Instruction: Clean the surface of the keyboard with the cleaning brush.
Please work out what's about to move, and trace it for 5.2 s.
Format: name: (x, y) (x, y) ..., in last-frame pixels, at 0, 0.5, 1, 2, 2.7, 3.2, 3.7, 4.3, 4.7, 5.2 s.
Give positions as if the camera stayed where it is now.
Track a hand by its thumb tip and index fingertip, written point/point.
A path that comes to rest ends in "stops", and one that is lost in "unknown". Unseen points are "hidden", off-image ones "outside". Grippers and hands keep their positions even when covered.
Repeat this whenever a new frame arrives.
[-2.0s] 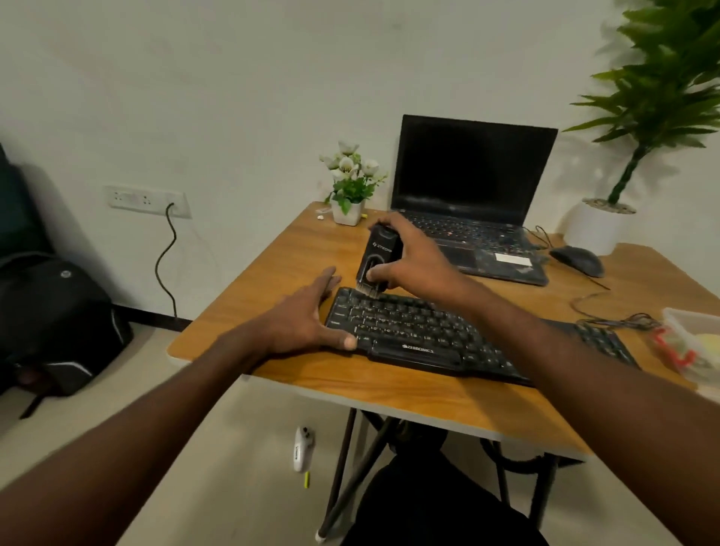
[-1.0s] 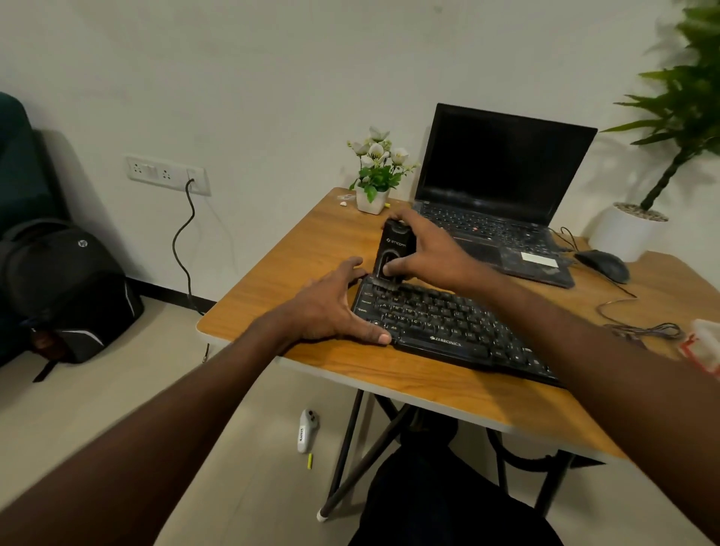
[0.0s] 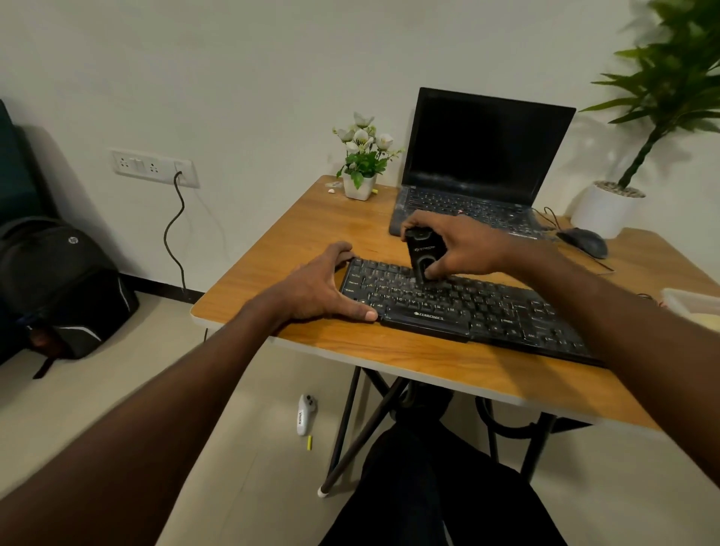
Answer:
black cleaning brush: (425, 254) (437, 248) (447, 249) (476, 262) (504, 261) (504, 270) (521, 272) (530, 266) (561, 269) (565, 274)
left hand: (376, 317)/(355, 245) (377, 315)/(355, 246) (377, 315)/(355, 246) (376, 316)/(356, 247) (467, 279)/(456, 274) (457, 291)/(449, 287) (455, 290)/(448, 286) (460, 289)/(449, 285) (510, 310)/(463, 289) (525, 343)/(470, 292)
right hand: (428, 271)/(404, 231) (438, 261)/(418, 216) (446, 269)/(436, 222) (476, 279)/(469, 231) (494, 277)/(499, 229) (498, 286)/(497, 235) (518, 288)/(515, 237) (526, 287)/(519, 239) (551, 287)/(559, 236) (556, 292)/(554, 241)

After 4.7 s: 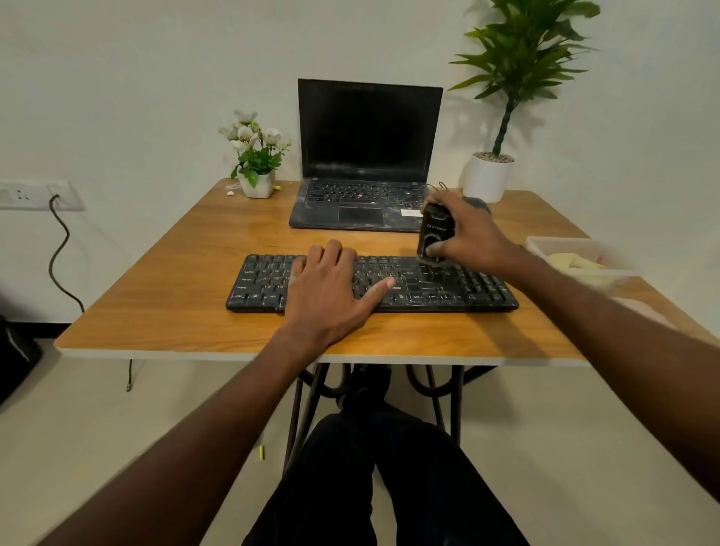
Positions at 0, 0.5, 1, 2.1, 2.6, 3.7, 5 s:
black cleaning brush: (434, 233) (439, 237) (463, 239) (496, 238) (501, 243) (472, 238) (488, 249)
left hand: (390, 278)/(353, 267) (405, 306)/(361, 269) (406, 306)/(360, 271) (440, 277)/(413, 276) (441, 275)/(411, 279) (439, 276)/(412, 279) (435, 277)/(413, 277)
right hand: (429, 251)/(428, 204) (435, 255)/(425, 209) (457, 255)/(450, 209) (491, 258)/(481, 211) (494, 264)/(489, 218) (462, 257)/(467, 211) (482, 270)/(471, 226)

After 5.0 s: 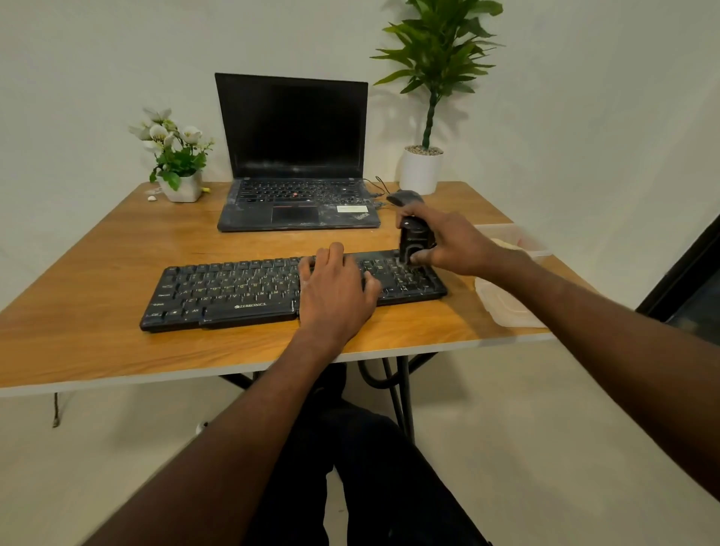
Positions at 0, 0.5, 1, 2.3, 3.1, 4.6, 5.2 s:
black cleaning brush: (415, 241) (419, 240) (430, 245) (179, 245) (151, 259) (220, 261) (224, 252)
left hand: (366, 272)/(348, 274) (366, 274)/(346, 275) (367, 272)/(347, 275) (181, 331)/(152, 248) (182, 326)/(153, 249) (181, 329)/(161, 255) (180, 327)/(161, 257)
right hand: (411, 262)/(397, 219) (414, 260)/(398, 215) (431, 266)/(416, 224) (170, 259)/(156, 199) (155, 281)/(113, 237) (220, 281)/(189, 239) (231, 265)/(194, 229)

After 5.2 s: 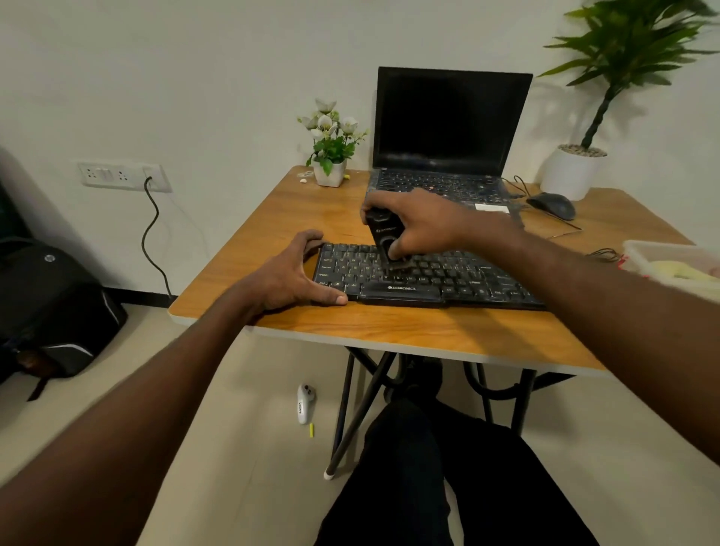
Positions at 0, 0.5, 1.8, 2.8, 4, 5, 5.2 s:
black cleaning brush: (388, 238) (413, 250) (454, 241) (481, 240) (502, 243) (559, 252) (559, 265)
left hand: (346, 300)/(327, 235) (347, 301)/(327, 236) (443, 294)/(404, 269) (447, 306)/(408, 265) (448, 306)/(409, 266) (450, 306)/(409, 269) (458, 302)/(414, 270)
right hand: (393, 251)/(366, 213) (416, 265)/(390, 230) (451, 257)/(442, 213) (481, 260)/(456, 223) (499, 263)/(489, 206) (547, 274)/(559, 217) (550, 283)/(551, 227)

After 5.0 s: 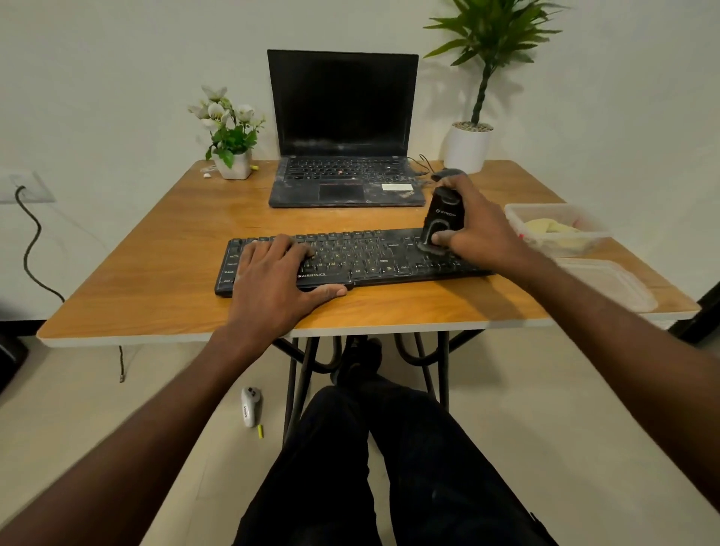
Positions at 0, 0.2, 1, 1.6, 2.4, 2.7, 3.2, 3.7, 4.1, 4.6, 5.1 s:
black cleaning brush: (442, 221) (442, 232) (494, 212) (486, 226) (489, 232) (495, 223) (502, 221) (493, 231) (482, 231) (490, 225) (473, 244)
left hand: (346, 284)/(311, 253) (352, 279)/(315, 253) (435, 276)/(429, 245) (425, 278)/(428, 255) (421, 280)/(422, 257) stops
right hand: (435, 242)/(438, 188) (437, 250)/(431, 197) (479, 227)/(500, 172) (480, 242)/(482, 189) (493, 252)/(484, 200) (498, 243)/(494, 189) (496, 239)/(506, 185) (486, 249)/(492, 197) (483, 253)/(478, 199) (492, 249)/(486, 195) (480, 261)/(468, 211)

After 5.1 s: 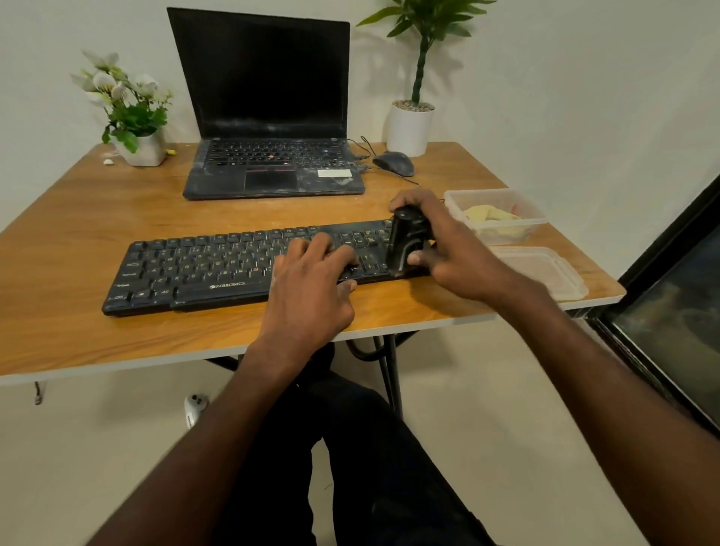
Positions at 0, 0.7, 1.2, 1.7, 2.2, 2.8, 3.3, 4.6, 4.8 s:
black cleaning brush: (406, 240) (425, 226) (424, 226) (434, 237) (431, 225) (342, 231) (141, 229) (82, 254) (145, 262)
left hand: (353, 281)/(350, 258) (353, 281)/(350, 258) (353, 281)/(350, 258) (354, 281)/(351, 257) (353, 281)/(352, 258) (166, 284)/(140, 223) (145, 321)/(114, 224) (150, 312)/(114, 227) (151, 314)/(114, 228)
right hand: (415, 258)/(398, 204) (435, 250)/(411, 200) (428, 247)/(417, 189) (439, 255)/(416, 200) (430, 242)/(425, 185) (329, 247)/(341, 177) (136, 253)/(117, 176) (93, 279)/(22, 215) (147, 281)/(89, 220)

